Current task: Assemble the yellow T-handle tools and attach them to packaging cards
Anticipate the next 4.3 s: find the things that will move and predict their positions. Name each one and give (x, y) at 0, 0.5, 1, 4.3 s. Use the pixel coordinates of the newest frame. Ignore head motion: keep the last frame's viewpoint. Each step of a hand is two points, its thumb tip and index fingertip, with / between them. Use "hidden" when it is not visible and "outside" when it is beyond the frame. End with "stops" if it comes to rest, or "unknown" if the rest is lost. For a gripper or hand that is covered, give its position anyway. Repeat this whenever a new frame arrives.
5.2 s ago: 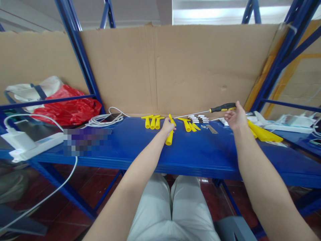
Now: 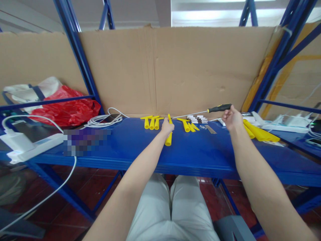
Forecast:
black and yellow screwdriver: (209, 110) (209, 113) (208, 111) (208, 118)
right hand: (231, 100)/(230, 109) (229, 103)/(233, 111) (230, 99)/(231, 109) (227, 108)/(229, 111)

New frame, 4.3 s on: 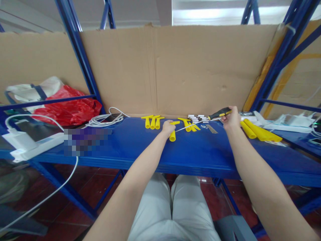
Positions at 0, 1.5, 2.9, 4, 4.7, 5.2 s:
yellow T-handle scraper: (173, 132) (170, 132) (171, 132) (171, 132) (171, 127) (163, 120)
black and yellow screwdriver: (210, 118) (211, 133) stops
black and white packaging card: hidden (197, 117) (195, 118) (196, 114) (190, 111) (183, 114)
left hand: (175, 128)/(174, 121) (170, 127)/(171, 124) (169, 124)/(170, 121) (173, 121)/(176, 121) (174, 126)/(173, 126) (158, 115)/(159, 113)
right hand: (229, 107)/(231, 110) (223, 126)/(226, 125) (195, 116)/(200, 116) (197, 115)/(202, 111) (193, 114)/(193, 115) (190, 117)/(189, 117)

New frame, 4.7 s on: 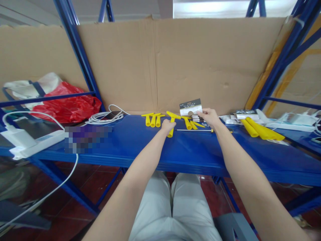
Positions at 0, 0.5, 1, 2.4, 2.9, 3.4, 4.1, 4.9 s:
yellow T-handle scraper: (172, 125) (164, 118) hidden (189, 133) (238, 108) (252, 127) (262, 133) (262, 133)
black and white packaging card: (191, 108) (184, 112) (178, 114) (174, 119) (217, 102) (247, 117) (248, 117) (249, 117)
yellow T-handle scraper: (188, 123) (188, 123) (188, 123) (188, 123) (188, 123) (188, 123) (188, 123) (180, 122)
left hand: (174, 124)/(174, 124) (159, 113)/(159, 111) unknown
right hand: (194, 112)/(194, 113) (191, 115)/(190, 115) (184, 117)/(185, 117) (180, 128)/(174, 123) (227, 109)/(220, 109) (248, 123)/(246, 120) (237, 106)/(235, 104) (211, 118)/(209, 116)

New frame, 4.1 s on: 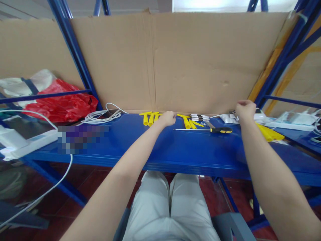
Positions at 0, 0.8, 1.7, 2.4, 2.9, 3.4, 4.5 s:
yellow T-handle scraper: (186, 122) (179, 120) (168, 125) (169, 126) (170, 126) (170, 126) (172, 125)
left hand: (174, 120)/(178, 120) (179, 127)/(180, 121) (171, 128)/(173, 123) (173, 126)/(173, 124) (173, 126)/(174, 124) (174, 127)/(174, 123) (176, 126)/(175, 123)
right hand: (236, 105)/(235, 103) (210, 117)/(208, 115) (207, 127)/(206, 129) (215, 130)/(213, 132) (210, 127)/(212, 129) unknown

